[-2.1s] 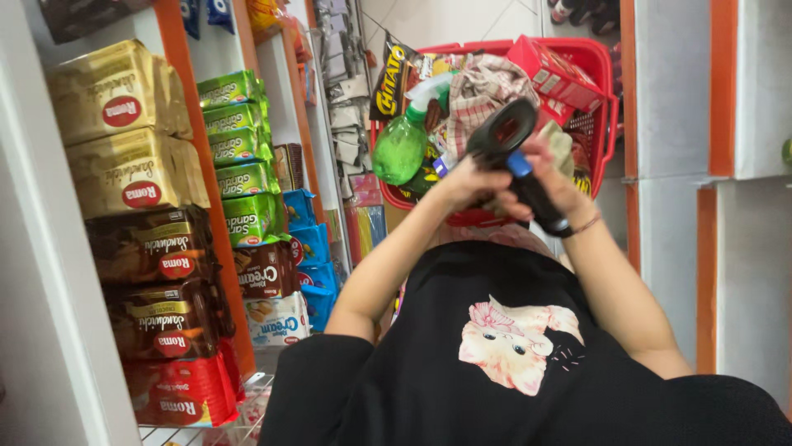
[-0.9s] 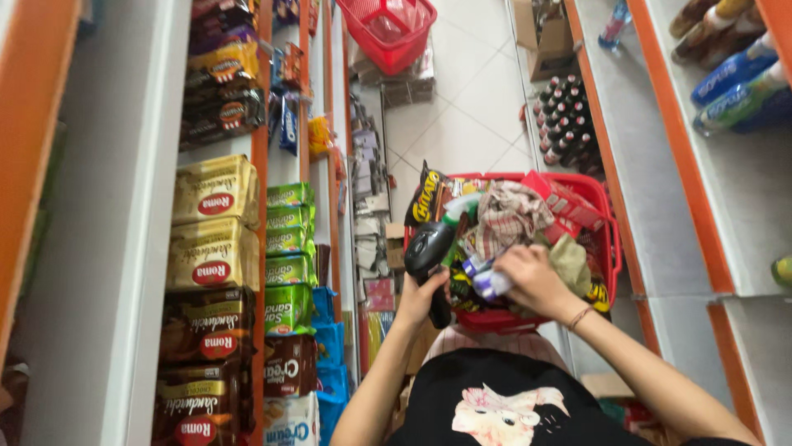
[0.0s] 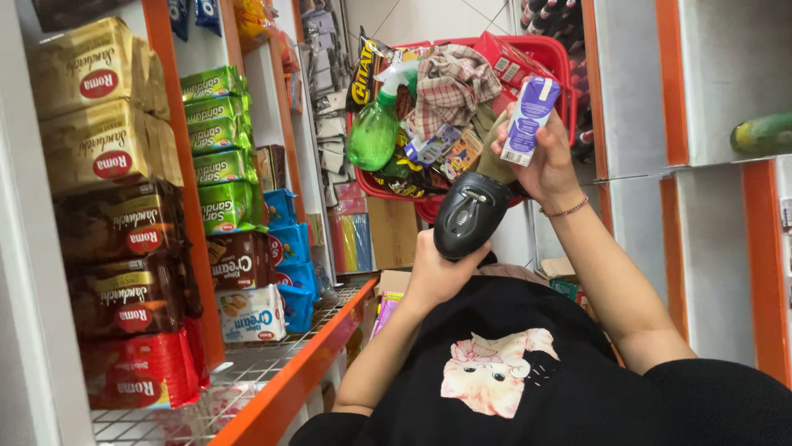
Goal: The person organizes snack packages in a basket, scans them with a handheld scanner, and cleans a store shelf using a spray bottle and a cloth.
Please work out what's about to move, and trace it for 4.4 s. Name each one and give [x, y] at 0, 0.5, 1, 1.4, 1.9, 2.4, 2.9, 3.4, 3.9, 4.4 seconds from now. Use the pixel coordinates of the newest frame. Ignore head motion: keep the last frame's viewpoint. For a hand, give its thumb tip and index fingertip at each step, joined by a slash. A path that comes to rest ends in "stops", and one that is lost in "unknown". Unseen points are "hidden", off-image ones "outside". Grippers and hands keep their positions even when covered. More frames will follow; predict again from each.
black handheld barcode scanner: [469, 217] [479, 222] [514, 154] [628, 178] outside outside outside [682, 119] [398, 145] [404, 149]
purple yogurt drink carton: [530, 120] [530, 119] [577, 133] [706, 214] outside outside outside outside stops
left hand: [486, 244]/[482, 235] [495, 253]/[489, 243] [526, 195]/[529, 166] [611, 224]/[624, 204] outside outside outside [661, 162]/[676, 128] [418, 163]/[417, 162] [419, 168]/[418, 161]
right hand: [543, 130]/[524, 97] [552, 127]/[530, 91] [561, 161]/[603, 119] [682, 227]/[751, 225] outside outside outside outside [471, 141]/[472, 117] [447, 144]/[457, 118]

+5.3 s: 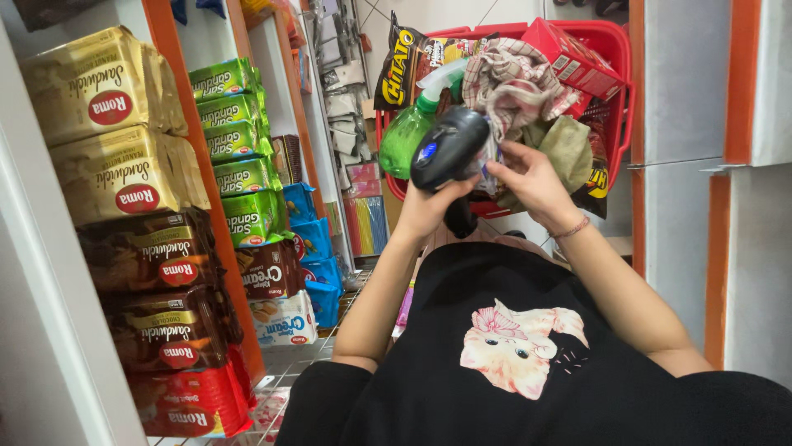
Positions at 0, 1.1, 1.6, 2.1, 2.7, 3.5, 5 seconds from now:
black handheld barcode scanner: [449, 150] [540, 177] [562, 161] [755, 238] outside outside outside
purple yogurt drink carton: [490, 161] [644, 93] [675, 126] outside outside outside outside
left hand: [467, 186]/[467, 153] [540, 211]/[540, 182] [562, 205]/[561, 185] [739, 280]/[774, 226] outside outside outside
right hand: [491, 167]/[492, 142] [634, 103]/[661, 55] [727, 133]/[671, 89] outside outside outside outside

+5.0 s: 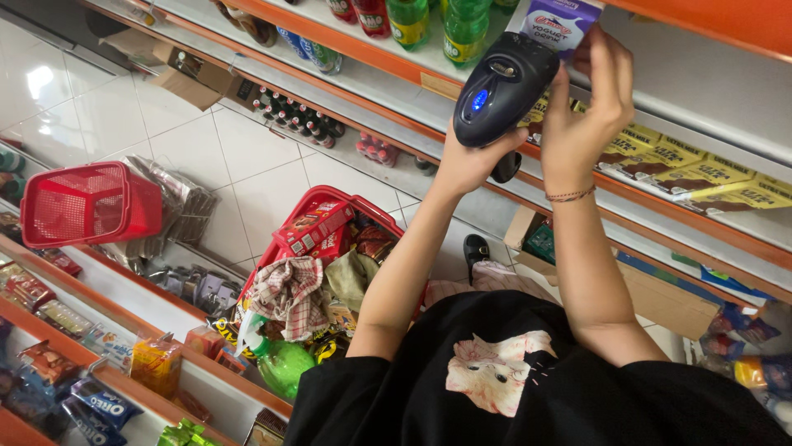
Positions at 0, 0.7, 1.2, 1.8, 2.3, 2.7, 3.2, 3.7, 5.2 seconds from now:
black handheld barcode scanner: [504, 90] [432, 153] [309, 301] [302, 348] [290, 369] [298, 367] [300, 360] [398, 269] [507, 107]
purple yogurt drink carton: [557, 26] [548, 48] stops
brown and orange drink carton: [344, 321] [344, 321] [344, 321] [344, 321] [324, 316] [302, 290] [296, 278] [446, 217] [611, 53]
left hand: [523, 136]/[513, 115] [460, 193]/[449, 181] [336, 306]/[333, 305] [325, 347]/[325, 346] [315, 373]/[311, 366] [319, 381]/[312, 372] [326, 373]/[315, 363] [430, 295]/[414, 272] [539, 142]/[531, 125]
right hand: [559, 64]/[590, 22] [540, 94]/[569, 70] [356, 239]/[345, 219] [354, 303]/[334, 310] [344, 334]/[324, 304] [302, 301]/[296, 283] [306, 270]/[289, 263] [435, 239]/[451, 204] [598, 71]/[648, 44]

